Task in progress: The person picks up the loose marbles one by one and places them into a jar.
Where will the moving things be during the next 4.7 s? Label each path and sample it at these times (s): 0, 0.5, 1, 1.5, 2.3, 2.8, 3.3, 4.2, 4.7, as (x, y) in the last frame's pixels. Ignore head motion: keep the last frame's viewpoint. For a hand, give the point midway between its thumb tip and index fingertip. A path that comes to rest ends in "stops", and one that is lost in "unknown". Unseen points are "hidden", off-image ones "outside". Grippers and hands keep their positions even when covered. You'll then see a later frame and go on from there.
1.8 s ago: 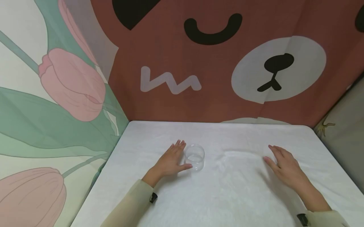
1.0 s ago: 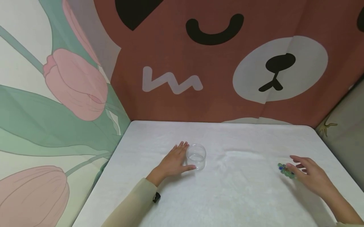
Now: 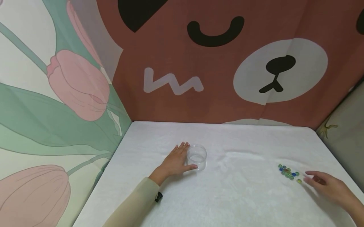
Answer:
yellow-green glass marble: (299, 182) (299, 182) (299, 181) (299, 181) (296, 178) (287, 173) (272, 169) (247, 162) (232, 157)
right hand: (308, 177) (302, 183) (300, 183) (300, 183) (297, 179) (288, 177) (275, 171) (249, 164) (234, 159)

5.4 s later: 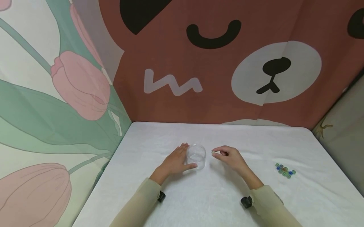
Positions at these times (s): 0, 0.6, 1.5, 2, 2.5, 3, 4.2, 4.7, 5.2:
yellow-green glass marble: (213, 153) (200, 152) (202, 156) stops
right hand: (214, 154) (201, 153) (202, 151) (215, 151) (226, 154) (237, 156) (267, 157) (280, 160) (288, 164)

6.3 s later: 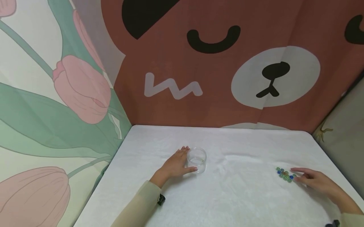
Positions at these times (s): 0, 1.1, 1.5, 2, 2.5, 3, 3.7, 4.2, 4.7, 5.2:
pale green glass marble: (295, 176) (295, 176) (295, 176) (294, 175) (290, 171) (282, 168) (261, 165) (248, 161) (236, 158) (222, 156)
right hand: (294, 174) (293, 177) (294, 177) (295, 176) (290, 170) (282, 168) (260, 165) (248, 161) (236, 159) (223, 158)

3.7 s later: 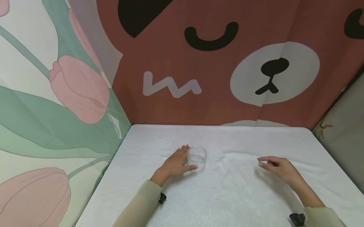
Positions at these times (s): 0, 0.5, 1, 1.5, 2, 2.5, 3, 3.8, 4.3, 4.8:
pale green glass marble: (260, 162) (248, 159) (235, 156) (222, 154) (208, 153) (202, 153) hidden hidden hidden hidden
right hand: (260, 162) (247, 159) (236, 157) (222, 156) (208, 153) (202, 154) (200, 154) (201, 154) (211, 155) (226, 156)

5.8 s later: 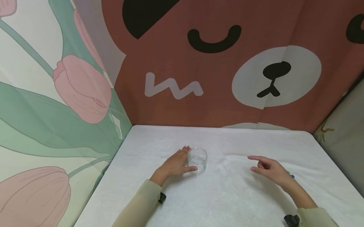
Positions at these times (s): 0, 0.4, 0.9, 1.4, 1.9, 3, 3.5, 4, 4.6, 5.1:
blue glass marble: (292, 177) (292, 177) (292, 177) (292, 177) (292, 177) (292, 177) (292, 176) (292, 175) (293, 174) (286, 172)
right hand: (252, 162) (263, 165) (279, 168) (289, 170) (294, 173) (293, 176) (291, 176) unknown

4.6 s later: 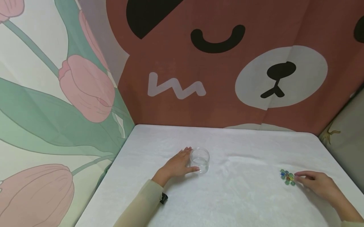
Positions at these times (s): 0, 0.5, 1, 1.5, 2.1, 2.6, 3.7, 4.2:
blue glass marble: (296, 177) (289, 174) (279, 172) (271, 171) (259, 168) (247, 166) (223, 160) (212, 156)
right hand: (297, 177) (291, 174) (280, 172) (272, 172) (259, 169) (248, 167) (224, 162) (212, 158)

